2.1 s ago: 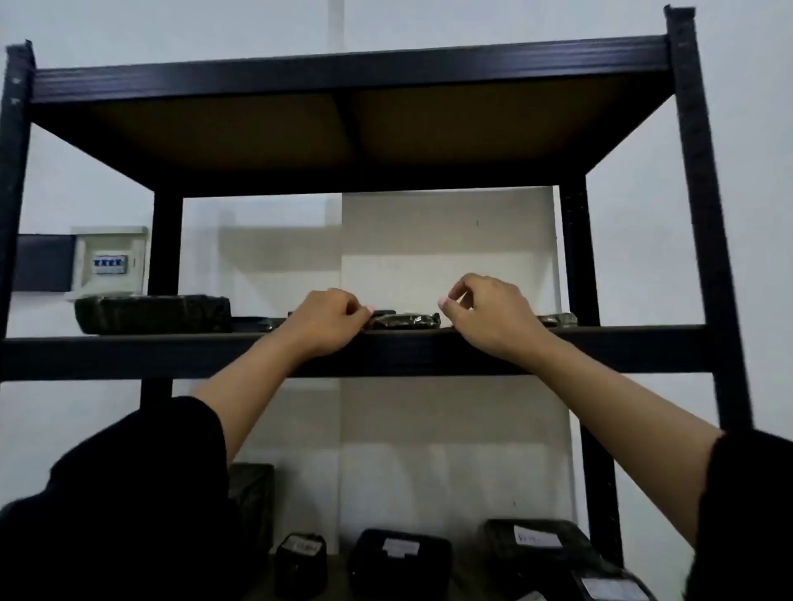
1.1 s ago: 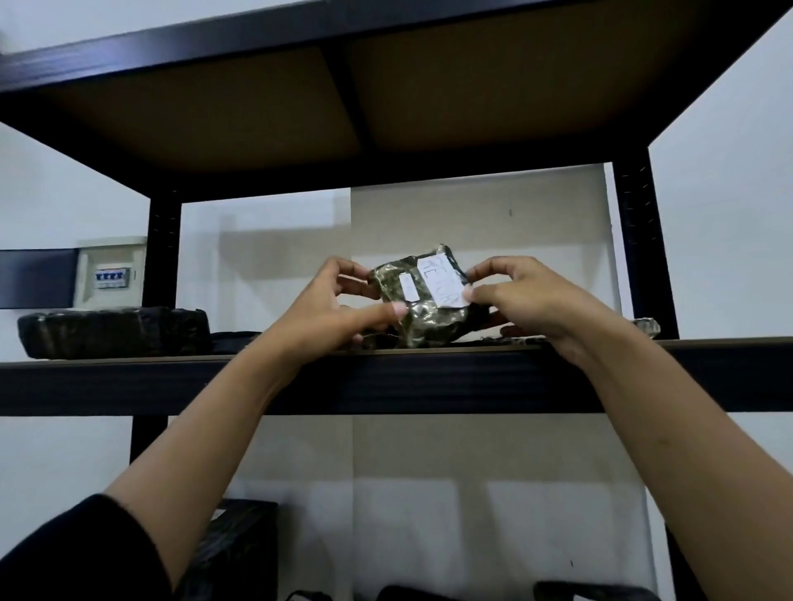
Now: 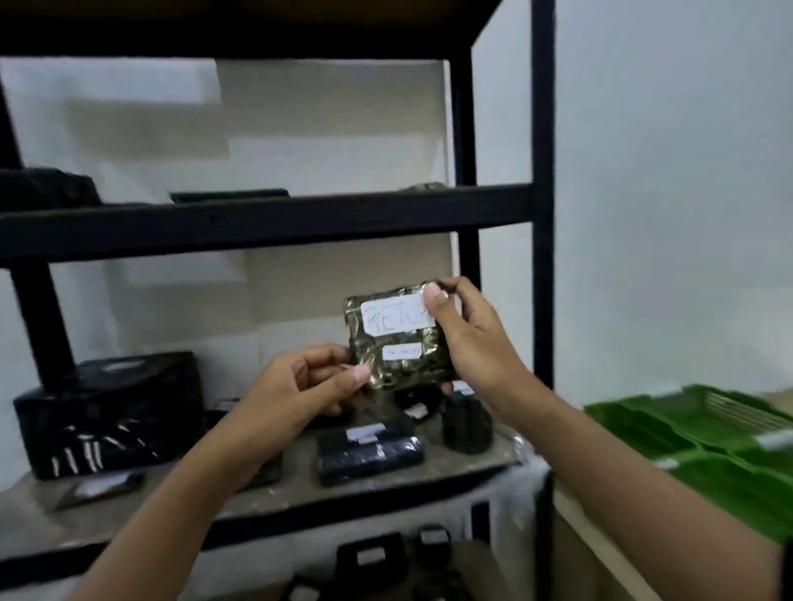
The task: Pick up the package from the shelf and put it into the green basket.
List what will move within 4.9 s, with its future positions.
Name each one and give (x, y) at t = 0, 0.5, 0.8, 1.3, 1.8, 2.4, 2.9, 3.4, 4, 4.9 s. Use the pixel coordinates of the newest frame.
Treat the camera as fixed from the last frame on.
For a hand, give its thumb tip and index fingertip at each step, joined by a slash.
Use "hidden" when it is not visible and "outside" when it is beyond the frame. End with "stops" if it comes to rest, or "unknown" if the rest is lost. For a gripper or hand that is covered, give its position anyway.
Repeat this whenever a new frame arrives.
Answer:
square olive plastic-wrapped package: (399, 337) (758, 451) outside (784, 429) (701, 414) (642, 457) stops
left hand: (376, 378)/(373, 367) (636, 475)/(637, 467) (790, 475)/(790, 469) (662, 436)/(660, 429) (585, 455)/(557, 459) (579, 458)/(556, 459) (581, 455)/(557, 458) (581, 400)/(555, 400) (697, 307)/(662, 302) (375, 291)/(365, 279)
right hand: (426, 286)/(418, 297) (786, 399)/(772, 410) outside outside/(792, 405) (704, 394)/(704, 391) (644, 440)/(645, 436) (660, 432)/(659, 433) (689, 386)/(680, 370) outside/(780, 287) (527, 309)/(513, 274)

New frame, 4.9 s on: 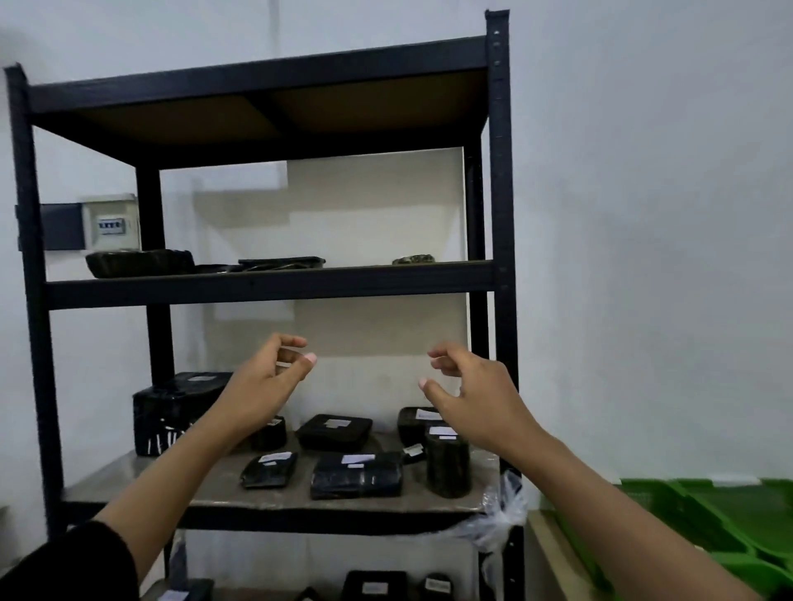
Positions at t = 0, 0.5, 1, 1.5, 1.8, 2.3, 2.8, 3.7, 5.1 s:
small olive package with blue Return label: (414, 260) (414, 260) (409, 262) (405, 249) (407, 244) (453, 312) (664, 452) (792, 512) (675, 532)
left hand: (312, 352)/(311, 343) (336, 259)/(336, 257) (362, 259)/(360, 262) (371, 254)/(379, 252) (363, 252)/(361, 268) (367, 314)/(355, 284) (534, 462)/(521, 429) (653, 535)/(629, 512) (602, 534)/(568, 502)
right hand: (418, 375)/(424, 346) (405, 261)/(410, 252) (414, 252)/(423, 260) (412, 243)/(403, 236) (410, 234)/(413, 228) (462, 290)/(460, 295) (676, 447)/(674, 434) outside/(791, 492) (688, 522)/(682, 524)

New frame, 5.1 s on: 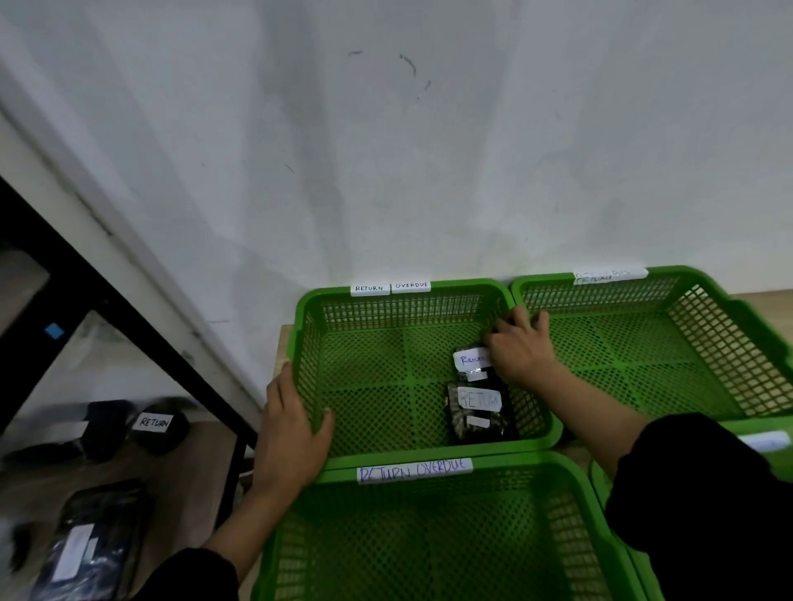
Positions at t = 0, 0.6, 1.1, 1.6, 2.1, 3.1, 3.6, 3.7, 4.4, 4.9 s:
right hand: (499, 356)/(492, 351) (478, 355)/(483, 335) (505, 403)/(515, 344) unknown

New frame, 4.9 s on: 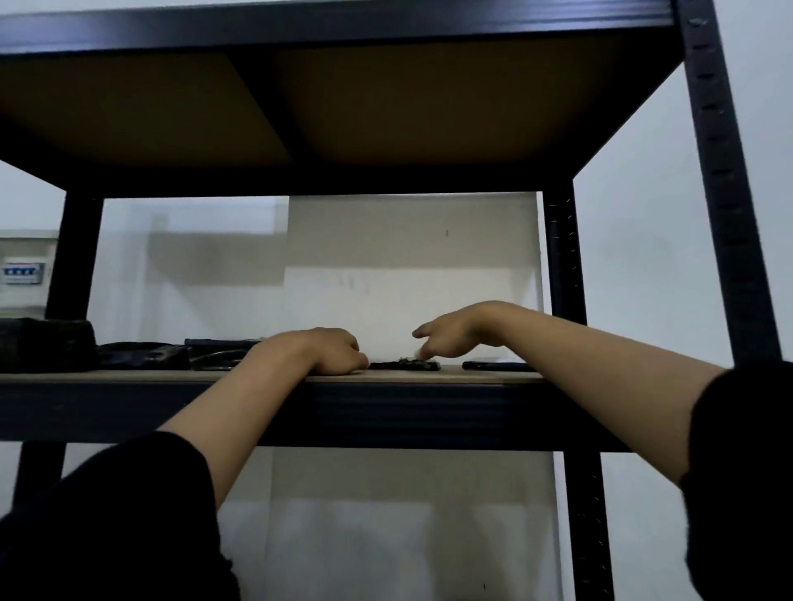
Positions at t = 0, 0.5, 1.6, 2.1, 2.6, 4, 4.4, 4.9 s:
long slim dark package with RETURN label: (399, 364) (412, 356) outside outside outside outside outside outside
left hand: (366, 357)/(357, 351) (359, 366)/(360, 336) outside unknown
right hand: (423, 347)/(426, 334) (447, 366)/(429, 352) outside unknown

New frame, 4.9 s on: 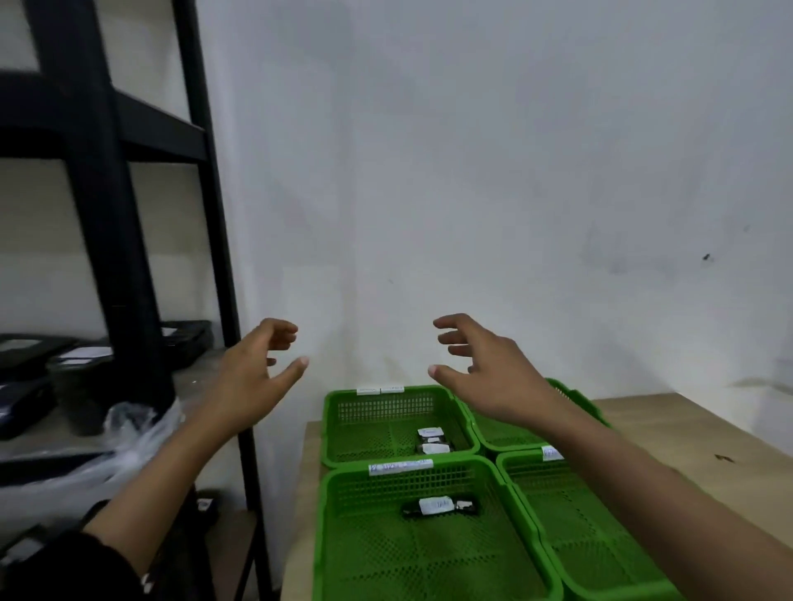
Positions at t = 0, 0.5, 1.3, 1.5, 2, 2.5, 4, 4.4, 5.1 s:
wide black rectangular package with RETURN label: outside outside outside outside outside outside outside outside (435, 529)
left hand: (307, 358)/(297, 330) (41, 449)/(40, 398) outside outside outside outside outside outside (298, 504)/(298, 490)
right hand: (427, 365)/(430, 317) (189, 471)/(215, 374) outside outside outside outside outside outside (478, 532)/(516, 463)

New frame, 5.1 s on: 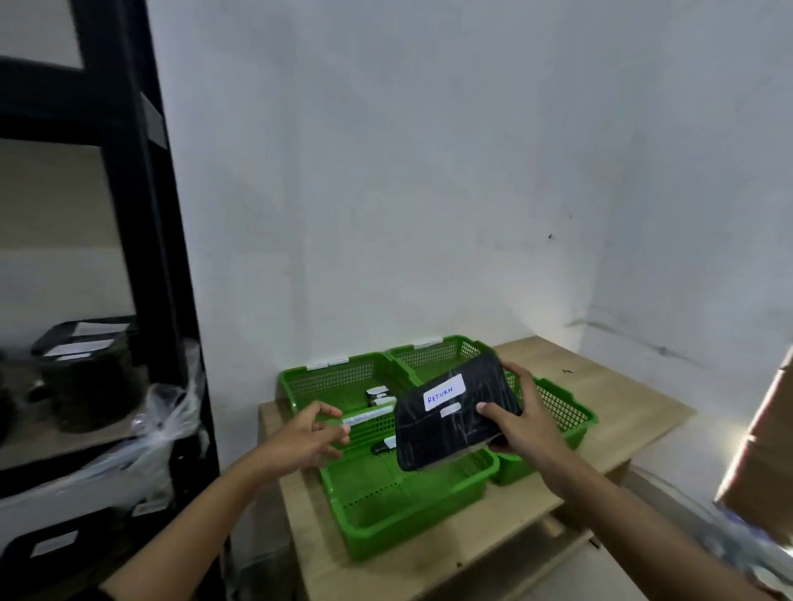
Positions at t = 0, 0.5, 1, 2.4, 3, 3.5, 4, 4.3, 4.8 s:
wide black rectangular package with RETURN label: (455, 410) (475, 356) (462, 344) (441, 379) (441, 379) (441, 379) hidden hidden hidden
left hand: (348, 427)/(344, 419) (399, 369)/(398, 369) (416, 373)/(411, 377) (392, 333)/(387, 328) (376, 259)/(372, 251) (323, 269)/(316, 251) outside unknown
right hand: (480, 404)/(495, 361) (488, 354)/(498, 332) (469, 344)/(476, 330) (440, 331)/(440, 315) (422, 264)/(426, 235) (397, 286)/(401, 229) outside unknown

